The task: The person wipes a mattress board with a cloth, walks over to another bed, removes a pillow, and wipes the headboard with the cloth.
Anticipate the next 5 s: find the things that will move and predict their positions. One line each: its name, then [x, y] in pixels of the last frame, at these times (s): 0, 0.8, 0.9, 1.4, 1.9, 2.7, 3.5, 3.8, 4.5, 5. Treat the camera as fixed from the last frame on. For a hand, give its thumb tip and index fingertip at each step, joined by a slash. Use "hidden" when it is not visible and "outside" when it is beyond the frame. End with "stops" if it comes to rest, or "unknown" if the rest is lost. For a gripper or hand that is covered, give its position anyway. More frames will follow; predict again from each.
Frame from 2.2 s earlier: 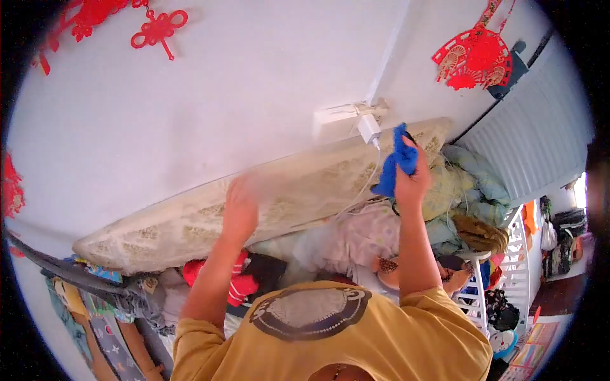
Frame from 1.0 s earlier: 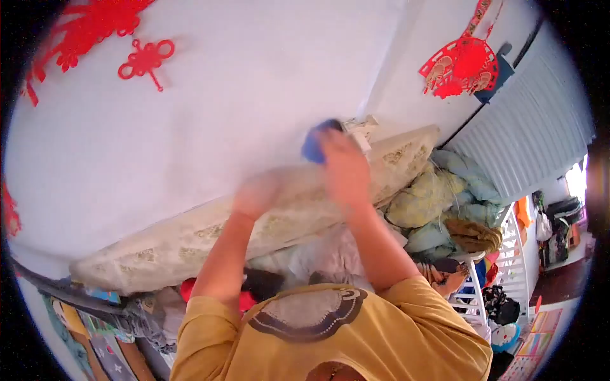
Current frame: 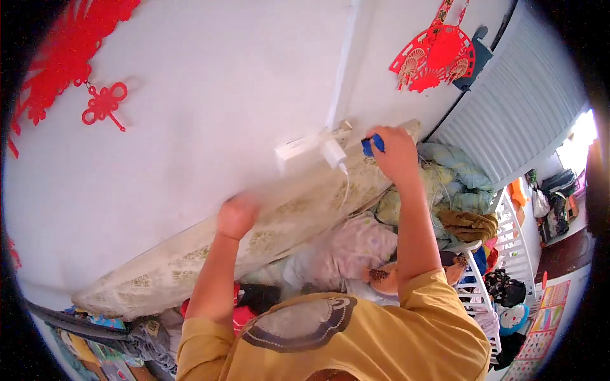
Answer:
blue cleaning cloth: [373, 145] [362, 147] [362, 147] [360, 153] [363, 171] [360, 173] [392, 201] [387, 238] [361, 169] [372, 162]
left hand: [259, 200]/[254, 203] [256, 201]/[255, 199] [257, 200]/[256, 199] [256, 199]/[252, 205] [257, 200]/[253, 204] [257, 200]/[254, 202] [256, 201]/[254, 203] [285, 211]/[283, 208] [282, 190]/[281, 189] [281, 187]/[279, 185]
right hand: [370, 140]/[372, 137] [355, 139]/[354, 137] [357, 141]/[355, 138] [355, 143]/[354, 141] [352, 121]/[346, 148] [346, 134]/[343, 140] [389, 174]/[386, 179] [379, 223]/[381, 223] [353, 146]/[354, 140] [348, 148]/[351, 146]

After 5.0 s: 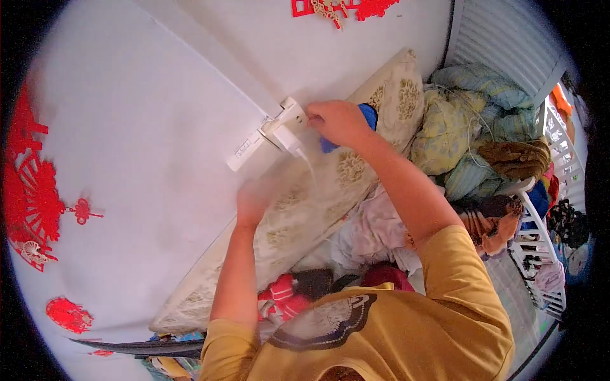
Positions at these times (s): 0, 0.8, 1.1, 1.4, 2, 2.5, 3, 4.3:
blue cleaning cloth: [349, 127] [339, 132] [356, 123] [340, 123] [342, 169] [320, 165] [324, 166] [316, 165]
right hand: [311, 123]/[316, 119] [313, 127]/[315, 124] [311, 128]/[318, 121] [307, 121]/[315, 116] [334, 149]/[336, 147] [306, 133]/[310, 135] [314, 136]/[317, 136] [307, 131]/[307, 136]

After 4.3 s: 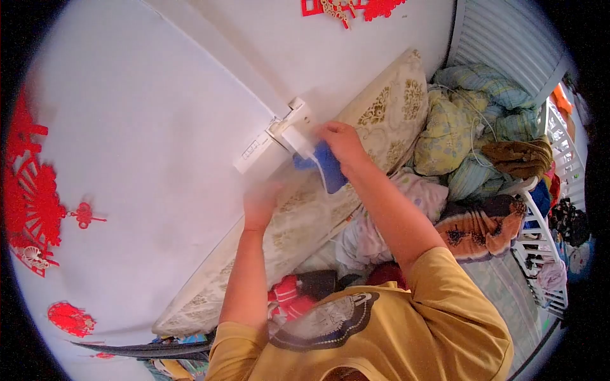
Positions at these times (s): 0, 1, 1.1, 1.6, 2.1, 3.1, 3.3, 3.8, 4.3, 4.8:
blue cleaning cloth: [324, 166] [372, 213] [356, 241] [335, 244] [360, 188] [355, 200] [324, 244] [347, 225] [305, 270] [250, 253]
left hand: [277, 185]/[279, 186] [276, 193]/[277, 192] [288, 205]/[290, 203] [313, 224]/[314, 211] [282, 194]/[285, 193] [282, 190]/[284, 191] [304, 208]/[305, 203] [299, 232]/[303, 225] [270, 269]/[274, 263] [298, 322]/[301, 318]
right hand: [315, 131]/[314, 137] [361, 187]/[360, 187] [343, 216]/[340, 212] [320, 218]/[323, 220] [361, 156]/[364, 160] [350, 171]/[353, 169] [314, 222]/[320, 219] [298, 230]/[303, 223] [306, 240]/[300, 242] [251, 258]/[235, 258]

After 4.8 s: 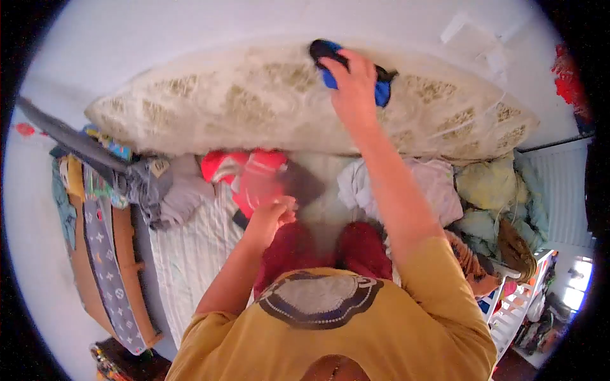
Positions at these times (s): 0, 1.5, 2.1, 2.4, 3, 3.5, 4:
blue cleaning cloth: [351, 73] [244, 109] [230, 140] [160, 143] [219, 138] [189, 136] [168, 144]
left hand: [285, 206]/[290, 202] [198, 286]/[203, 286] [196, 255]/[200, 254] [200, 264]/[201, 259] [194, 265]/[196, 262] [192, 261]/[195, 256] [196, 264]/[197, 260]
right hand: [337, 81]/[328, 60] [238, 103]/[255, 85] [227, 156]/[223, 153] [166, 155]/[159, 156] [217, 153]/[219, 151] [190, 148]/[190, 146] [172, 155]/[171, 154]

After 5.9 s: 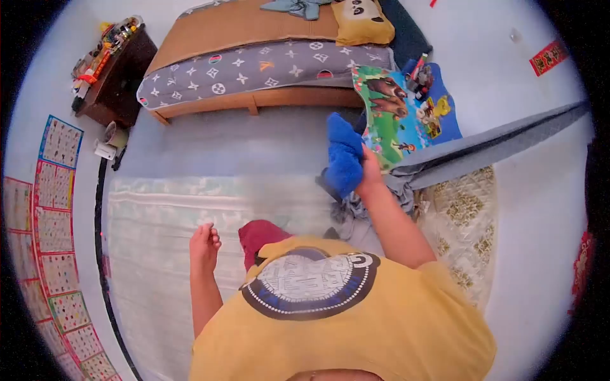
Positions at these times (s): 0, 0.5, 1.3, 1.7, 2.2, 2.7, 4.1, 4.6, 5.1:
blue cleaning cloth: [343, 157] [325, 90] [304, 13] [188, 53] [124, 79] [161, 51] [107, 77] [129, 74] [161, 88]
left hand: [208, 224]/[211, 224] [145, 182]/[147, 183] [142, 129]/[142, 129] [126, 143]/[128, 143] [112, 152]/[116, 152] [98, 107]/[99, 108] [97, 120]/[98, 121] [118, 85]/[121, 84] [154, 65]/[158, 66]
right hand: [358, 140]/[339, 140] [338, 73]/[330, 76] [307, 3]/[300, 6] [189, 41]/[189, 47] [124, 72]/[121, 76] [162, 43]/[159, 47] [108, 68]/[110, 73] [133, 67]/[135, 68] [161, 88]/[167, 85]

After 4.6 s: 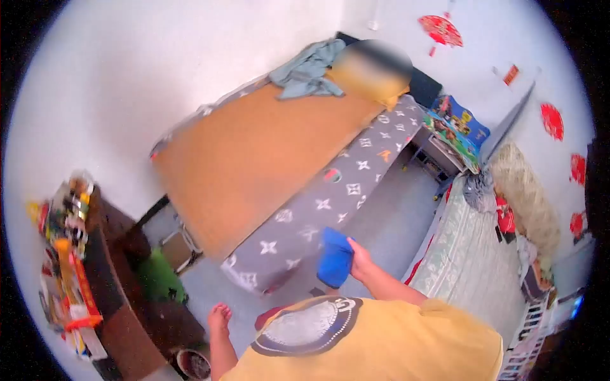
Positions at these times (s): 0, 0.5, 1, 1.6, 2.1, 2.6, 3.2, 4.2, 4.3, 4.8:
blue cleaning cloth: [335, 258] [441, 214] [453, 161] [447, 112] [440, 80] [437, 79] [437, 83] [429, 75] stops
yellow panda pillow: [367, 75] [367, 75] [367, 75] [367, 75] [367, 75] [367, 75] [365, 73] [375, 62] stops
left hand: [222, 306]/[221, 302] [353, 214]/[352, 212] [384, 152]/[382, 154] [399, 123]/[395, 124] [404, 102]/[399, 104] [378, 80]/[374, 84] [352, 66]/[350, 70] [409, 64]/[407, 63] stops
right hand: [348, 237]/[337, 239] [455, 208]/[446, 205] [465, 157]/[457, 157] [450, 106]/[449, 109] [439, 82]/[441, 79] [439, 82]/[437, 78] [439, 86]/[438, 81] [426, 71]/[426, 70] stops

